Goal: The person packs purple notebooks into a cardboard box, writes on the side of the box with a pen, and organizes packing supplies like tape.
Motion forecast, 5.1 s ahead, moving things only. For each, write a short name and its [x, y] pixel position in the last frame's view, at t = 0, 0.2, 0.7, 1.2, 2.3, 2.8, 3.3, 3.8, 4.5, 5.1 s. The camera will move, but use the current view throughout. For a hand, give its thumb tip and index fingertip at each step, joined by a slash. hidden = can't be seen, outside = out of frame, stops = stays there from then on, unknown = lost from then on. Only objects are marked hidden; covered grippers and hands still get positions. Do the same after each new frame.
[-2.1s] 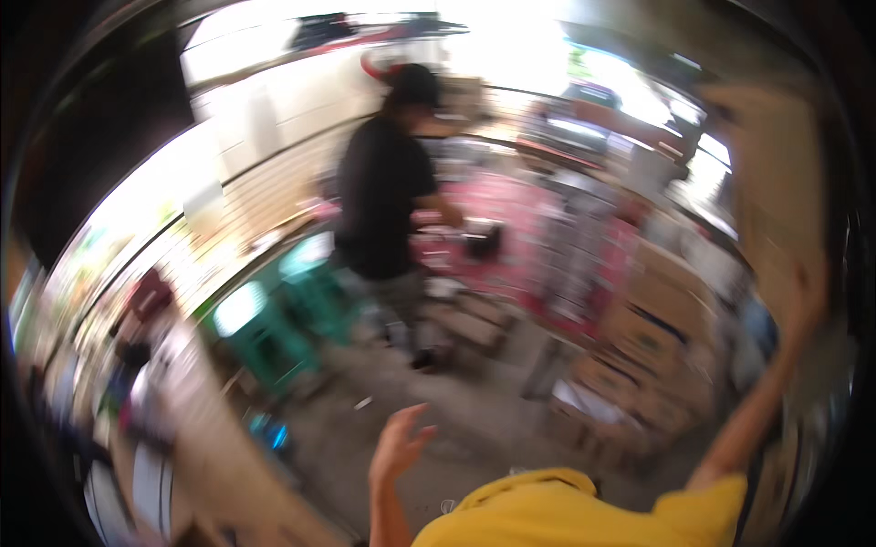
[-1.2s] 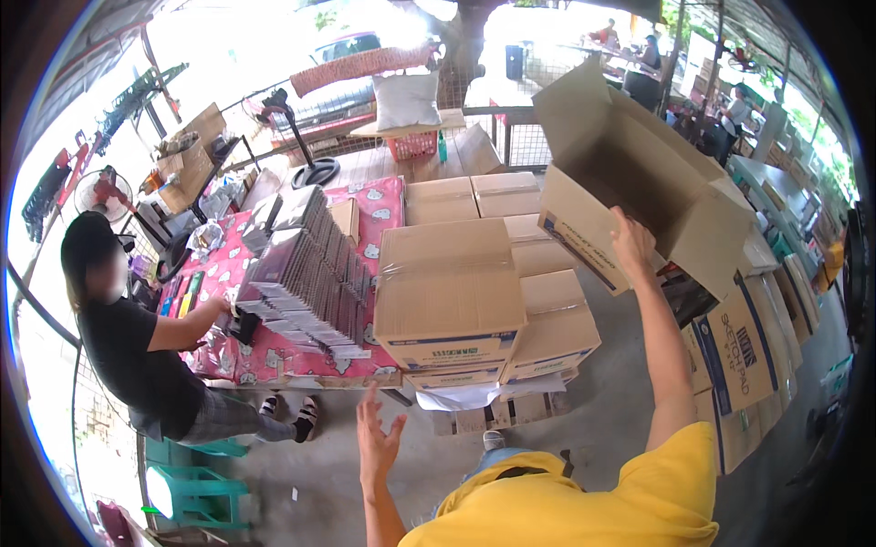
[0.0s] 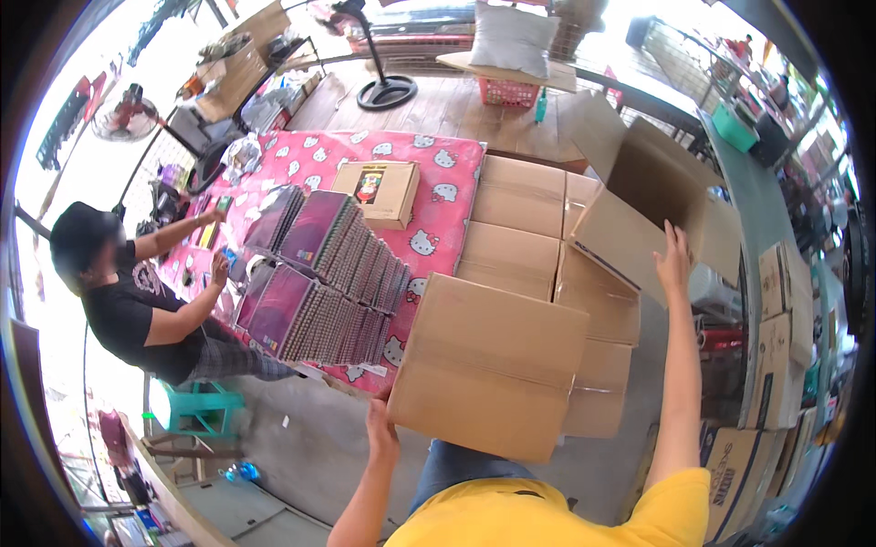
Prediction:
open cardboard box: [654, 205] [644, 210] [644, 210] [644, 210] [671, 191] [628, 147] [763, 276] [723, 373] [493, 415] [478, 390]
sealed cardboard box: [486, 366] [493, 371] [495, 386] [542, 337] [544, 263] [552, 238] [533, 224] [520, 234] [525, 189] [525, 189]
left hand: [388, 399]/[389, 386] [403, 384]/[422, 387] [406, 390]/[419, 387] [432, 353]/[440, 348] [457, 287]/[469, 286] [460, 260]/[473, 266] [475, 233]/[453, 216] [465, 242]/[439, 224] [400, 496]/[353, 486] [433, 463]/[429, 457]
right hand: [659, 257]/[669, 229] [613, 307]/[603, 293] [590, 322]/[571, 330] [646, 238]/[624, 264] [655, 224]/[662, 211] [633, 193]/[643, 182] [755, 331]/[776, 323] [706, 437]/[723, 427] [526, 483]/[522, 467] [491, 282]/[520, 247]

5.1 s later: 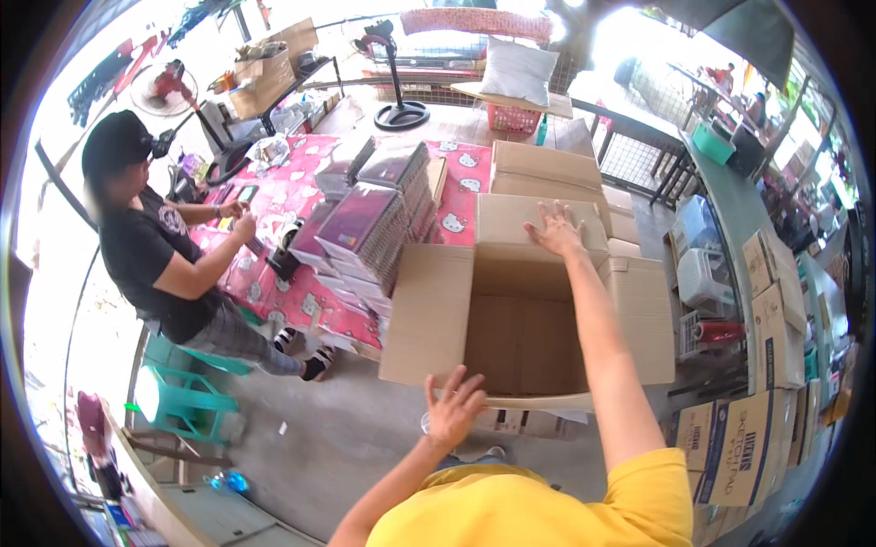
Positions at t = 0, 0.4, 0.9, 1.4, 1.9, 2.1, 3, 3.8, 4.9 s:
open cardboard box: [527, 315] [531, 306] [521, 306] [532, 319] [544, 296] [527, 295] [506, 276] stops
pack of purple notebooks: [359, 219] [359, 219] [359, 219] [359, 219] [359, 219] [359, 219] [364, 220] [531, 281] [487, 287]
pack of purple notebooks: [312, 230] [312, 230] [312, 230] [312, 230] [312, 230] [312, 230] [319, 233] [308, 299] [519, 297]
left hand: [484, 406]/[483, 394] [482, 331]/[479, 280] [418, 346]/[383, 311] [536, 436]/[554, 412] [488, 342]/[489, 312] [452, 324]/[417, 286] [307, 236]/[314, 242] [268, 323]/[280, 302] [480, 376]/[490, 347]
right hand: [528, 224]/[546, 203] [518, 395]/[528, 362] [527, 422]/[533, 416] [552, 420]/[553, 409] [514, 359]/[518, 349] [544, 371]/[543, 356] [372, 216]/[395, 213] [549, 277]/[550, 261] [514, 310]/[535, 291]

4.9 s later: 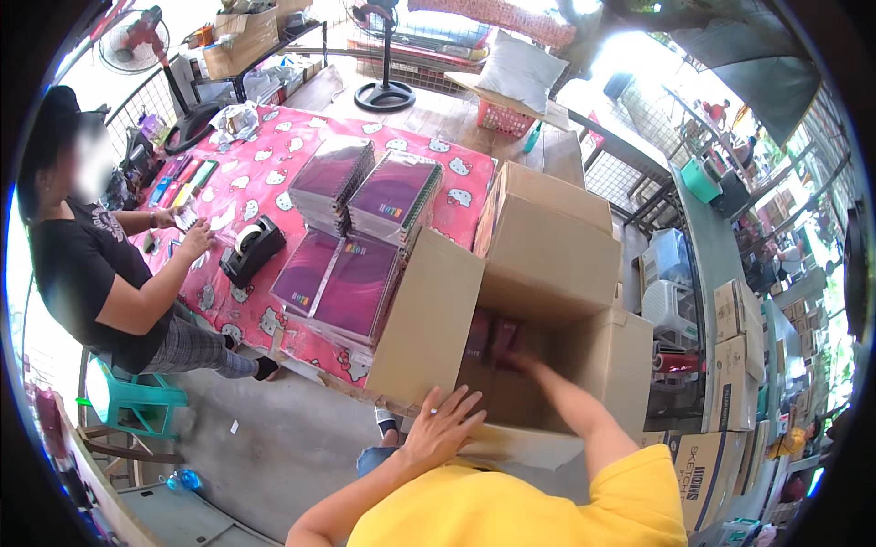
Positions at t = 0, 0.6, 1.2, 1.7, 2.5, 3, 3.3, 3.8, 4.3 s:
pack of purple notebooks: [397, 190] [397, 190] [417, 162] [505, 383] [463, 386] stops
pack of purple notebooks: [331, 176] [331, 176] [331, 147] [283, 394] [525, 383] [494, 393] stops
pack of purple notebooks: hidden hidden hidden [386, 214] [386, 214] [386, 214] [385, 215] [417, 150] [551, 356]
pack of purple notebooks: hidden hidden hidden [331, 197] [331, 197] [331, 197] [331, 193] [319, 159] [343, 358]
left hand: [471, 440]/[484, 414] [429, 360]/[426, 305] [338, 177]/[303, 118] [233, 417]/[253, 387] [334, 391]/[272, 338] [230, 356]/[203, 331] [303, 185]/[300, 187] [325, 203]/[277, 149] [294, 385]/[292, 351]
right hand: [496, 350]/[519, 330] [513, 295]/[524, 278] [410, 189]/[467, 135] [515, 367]/[509, 374] [524, 366]/[519, 373] [498, 327]/[499, 335] [394, 197]/[433, 203] [402, 177]/[461, 129] [552, 341]/[566, 311]

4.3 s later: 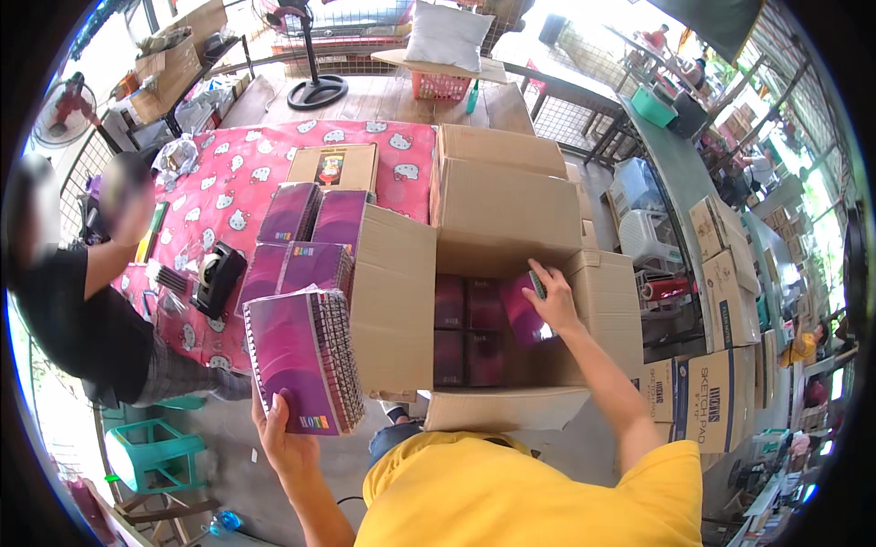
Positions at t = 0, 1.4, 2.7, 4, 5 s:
pack of purple notebooks: [304, 361] [523, 359] [526, 353] [444, 384] hidden
pack of purple notebooks: [315, 271] [315, 271] [315, 271] [309, 302] hidden
pack of purple notebooks: [264, 273] [264, 273] [264, 273] [225, 292] [466, 320]
left hand: [270, 399]/[262, 366] [192, 467]/[167, 457] [200, 432]/[178, 418] [253, 316]/[190, 282] [467, 368]/[415, 302]
right hand: [526, 294]/[533, 260] [504, 354]/[525, 320] [517, 351]/[510, 326] [300, 311]/[344, 251] [506, 316]/[478, 281]

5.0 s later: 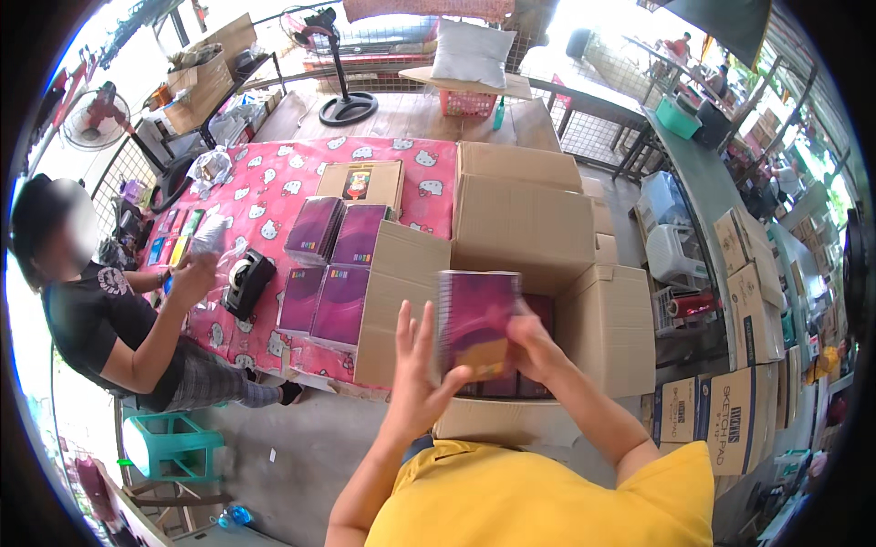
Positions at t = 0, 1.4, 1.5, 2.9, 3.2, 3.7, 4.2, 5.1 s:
pack of purple notebooks: [341, 304] [341, 304] [341, 304] [536, 309] [539, 320] stops
pack of purple notebooks: [300, 298] [291, 289] [300, 283] [349, 324] [299, 328] [509, 343] hidden hidden
pack of purple notebooks: [360, 234] [360, 234] [360, 234] [360, 234] [360, 234] [360, 234] [360, 234] [380, 165]
pack of purple notebooks: [315, 227] [315, 227] [315, 227] [315, 227] [315, 227] [315, 227] [315, 227] [258, 240]
left hand: [472, 369]/[427, 304] [296, 306]/[276, 305] [305, 300]/[274, 303] [373, 342]/[340, 323] [337, 365]/[251, 387] [320, 337]/[311, 343] [285, 264]/[265, 263] [265, 265]/[241, 245]
right hand: [515, 323]/[494, 290] [485, 264]/[501, 240] [489, 269]/[505, 244] [529, 343]/[531, 297] [506, 306]/[522, 266] [516, 317]/[503, 333] [462, 281]/[466, 288] [396, 182]/[440, 127]

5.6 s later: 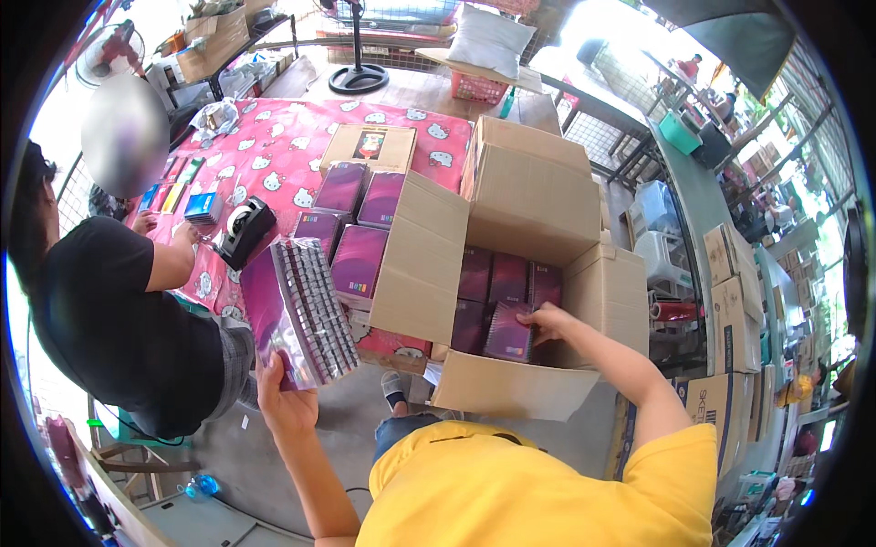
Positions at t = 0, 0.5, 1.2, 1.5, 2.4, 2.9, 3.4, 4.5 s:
pack of purple notebooks: [298, 315] [467, 299] [540, 343] stops
pack of purple notebooks: [359, 261] [359, 261] [359, 261] [359, 261] [331, 281] hidden hidden [477, 265]
pack of purple notebooks: [316, 232] [316, 232] [316, 232] [316, 232] [258, 266] [230, 424] [272, 417] [514, 274]
left hand: [269, 359]/[267, 331] [487, 346]/[405, 283] [283, 307]/[263, 283] [286, 292]/[268, 283] [285, 280]/[252, 267] [229, 429]/[223, 398] [269, 425]/[253, 382] [278, 351]/[261, 335]
right hand: [515, 316]/[523, 317] [535, 283]/[535, 244] [537, 360]/[544, 315] [512, 305]/[521, 292] [336, 299]/[363, 259] [555, 229]/[534, 225] [521, 244]/[506, 220] [493, 302]/[502, 257]

